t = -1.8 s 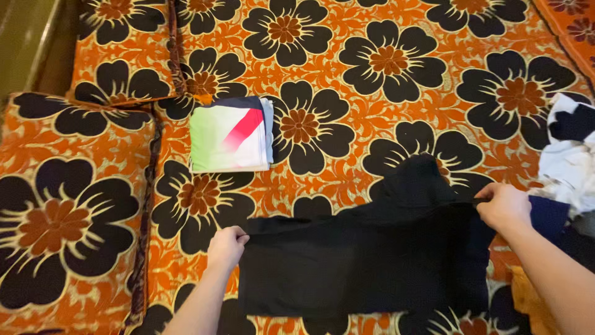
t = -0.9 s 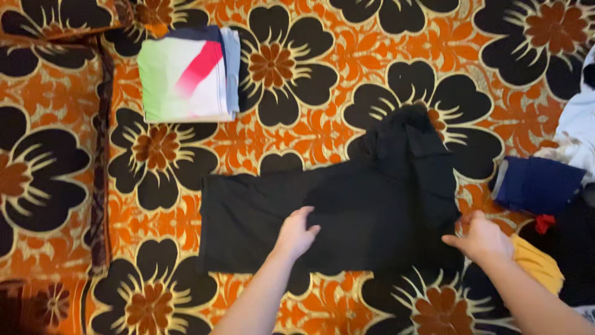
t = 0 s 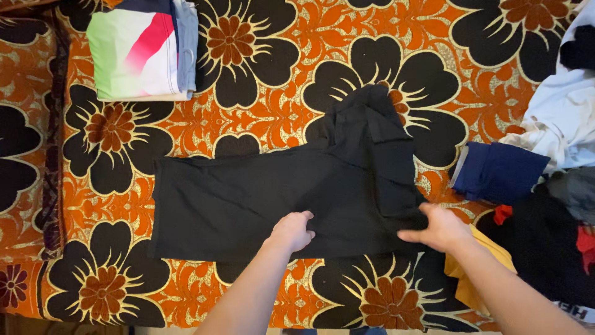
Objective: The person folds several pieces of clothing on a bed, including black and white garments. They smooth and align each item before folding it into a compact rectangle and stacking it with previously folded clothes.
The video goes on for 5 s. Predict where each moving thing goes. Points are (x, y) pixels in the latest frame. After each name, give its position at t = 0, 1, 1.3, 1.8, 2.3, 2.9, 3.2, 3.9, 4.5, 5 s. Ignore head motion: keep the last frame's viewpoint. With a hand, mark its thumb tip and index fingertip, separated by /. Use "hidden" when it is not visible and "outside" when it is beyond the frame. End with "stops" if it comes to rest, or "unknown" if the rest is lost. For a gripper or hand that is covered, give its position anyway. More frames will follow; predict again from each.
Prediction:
black T-shirt with small white logo: (297, 194) (332, 207) (326, 201) (324, 200) (323, 200) (325, 203) (328, 199) (323, 202) (323, 199) (305, 199)
left hand: (312, 236)/(311, 215) (306, 193)/(320, 159) (305, 187)/(318, 156) (299, 190)/(322, 148) (297, 187)/(320, 147) (294, 182)/(319, 150) (293, 181)/(319, 151) (295, 181)/(321, 151) (318, 154)/(312, 155) (340, 181)/(336, 191)
right hand: (405, 236)/(424, 206) (445, 170)/(448, 156) (404, 136)/(406, 110) (397, 123)/(400, 113) (421, 193)/(407, 192) (385, 115)/(398, 104) (382, 115)/(387, 97) (438, 191)/(421, 184) (424, 188)/(412, 179) (424, 192)/(416, 183)

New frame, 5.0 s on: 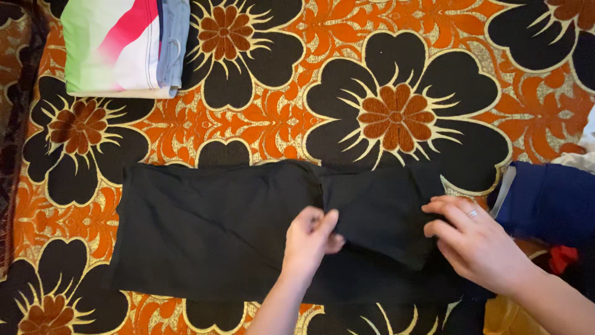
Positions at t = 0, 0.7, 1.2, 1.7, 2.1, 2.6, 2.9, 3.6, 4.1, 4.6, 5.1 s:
black T-shirt with small white logo: (288, 231) (304, 229) (302, 227) (266, 237) (248, 228) (241, 226) (246, 228) (241, 241) (229, 237) (209, 250) (205, 231)
left hand: (335, 213)/(328, 225) (393, 249)/(384, 201) (393, 248)/(385, 200) (337, 244)/(349, 232) (263, 252)/(267, 224) (222, 234)/(229, 207) (250, 205)/(244, 191) (227, 204)/(209, 185) (213, 247)/(197, 234) (255, 246)/(236, 216) (168, 213)/(211, 200)
right hand: (440, 243)/(431, 232) (429, 227)/(443, 216) (467, 213)/(484, 190) (378, 251)/(401, 217) (266, 261)/(271, 247) (325, 222)/(335, 205) (320, 186)/(321, 164) (329, 201)/(355, 184) (305, 238)/(330, 218) (304, 250)/(303, 231) (207, 249)/(238, 202)

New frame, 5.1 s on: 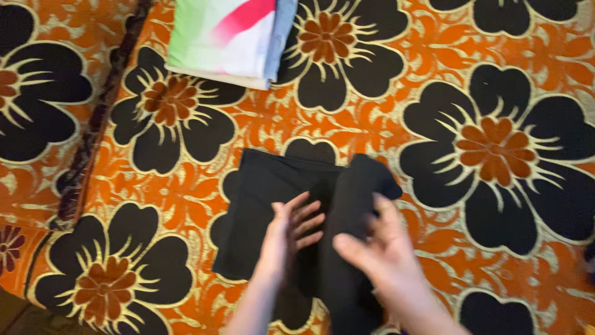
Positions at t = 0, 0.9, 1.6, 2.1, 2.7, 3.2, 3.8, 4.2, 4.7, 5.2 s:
black T-shirt with small white logo: (321, 223) (323, 226) (330, 107) (339, 195) (337, 196) (346, 207) (322, 78) (326, 73) (322, 89) (318, 91)
left hand: (277, 200)/(307, 194) (254, 199)/(242, 183) (278, 142)/(297, 139) (236, 195)/(237, 187) (244, 211)/(240, 207) (264, 162)/(275, 162) outside (212, 17)/(199, 23) (202, 42)/(202, 45) (251, 20)/outside
right hand: (348, 242)/(369, 199) (342, 220)/(366, 211) (282, 164)/(263, 129) (312, 246)/(315, 224) (349, 246)/(380, 236) (350, 190)/(347, 188) (308, 34)/(321, 27) (303, 25)/(321, 38) (315, 52)/(330, 51) (267, 22)/outside

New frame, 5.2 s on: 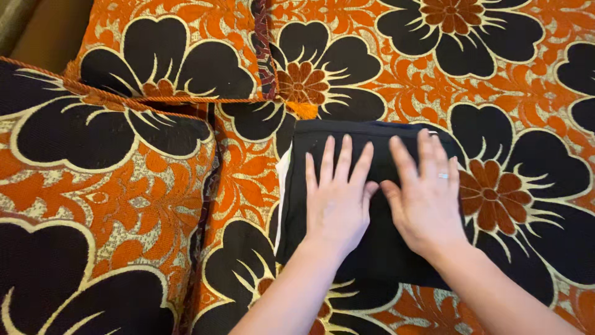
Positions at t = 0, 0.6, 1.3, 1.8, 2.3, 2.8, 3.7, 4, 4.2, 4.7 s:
black T-shirt with small white logo: (372, 200) (266, 130) stops
left hand: (371, 188)/(362, 149) (358, 180)/(352, 142) unknown
right hand: (388, 187)/(400, 145) (380, 199)/(389, 152) unknown

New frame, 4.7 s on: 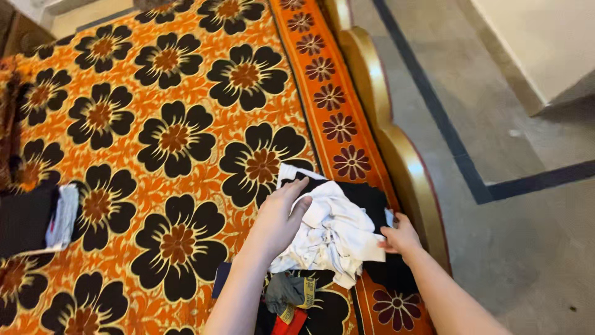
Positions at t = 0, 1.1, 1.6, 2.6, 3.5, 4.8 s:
plain black T-shirt: (377, 228) outside outside outside outside outside
left hand: (310, 200)/(303, 178) outside/(162, 265) outside outside outside unknown
right hand: (383, 231)/(393, 217) (223, 302)/(242, 285) outside outside unknown

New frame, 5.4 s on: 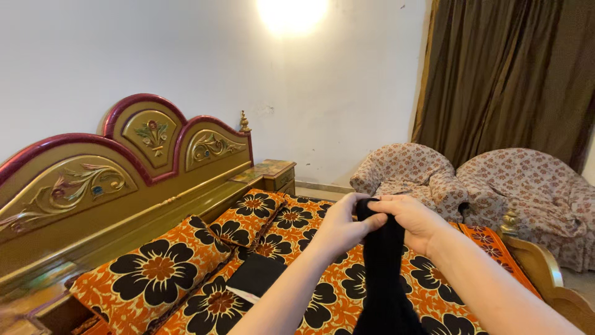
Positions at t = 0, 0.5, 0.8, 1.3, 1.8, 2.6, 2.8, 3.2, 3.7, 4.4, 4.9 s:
plain black T-shirt: (384, 279) (309, 248) (290, 244) (285, 253) (307, 270) (209, 249) (200, 253) (221, 280) (255, 306) (258, 246) (246, 263)
left hand: (381, 219)/(371, 204) (291, 164)/(292, 168) (253, 149)/(255, 157) (216, 189)/(226, 180) (240, 189)/(242, 183) (114, 185)/(120, 177) (111, 193)/(118, 185) (220, 246)/(220, 238) (270, 248)/(270, 237) (239, 238)/(241, 231) (263, 230)/(269, 227)
right hand: (373, 204)/(367, 205) (316, 253)/(309, 237) (337, 234)/(339, 220) (349, 231)/(354, 219) (432, 241)/(432, 231) (311, 177)/(306, 173) (305, 181)/(300, 176) (269, 241)/(275, 235) (269, 265)/(269, 256) (287, 203)/(285, 190) (267, 243)/(279, 230)

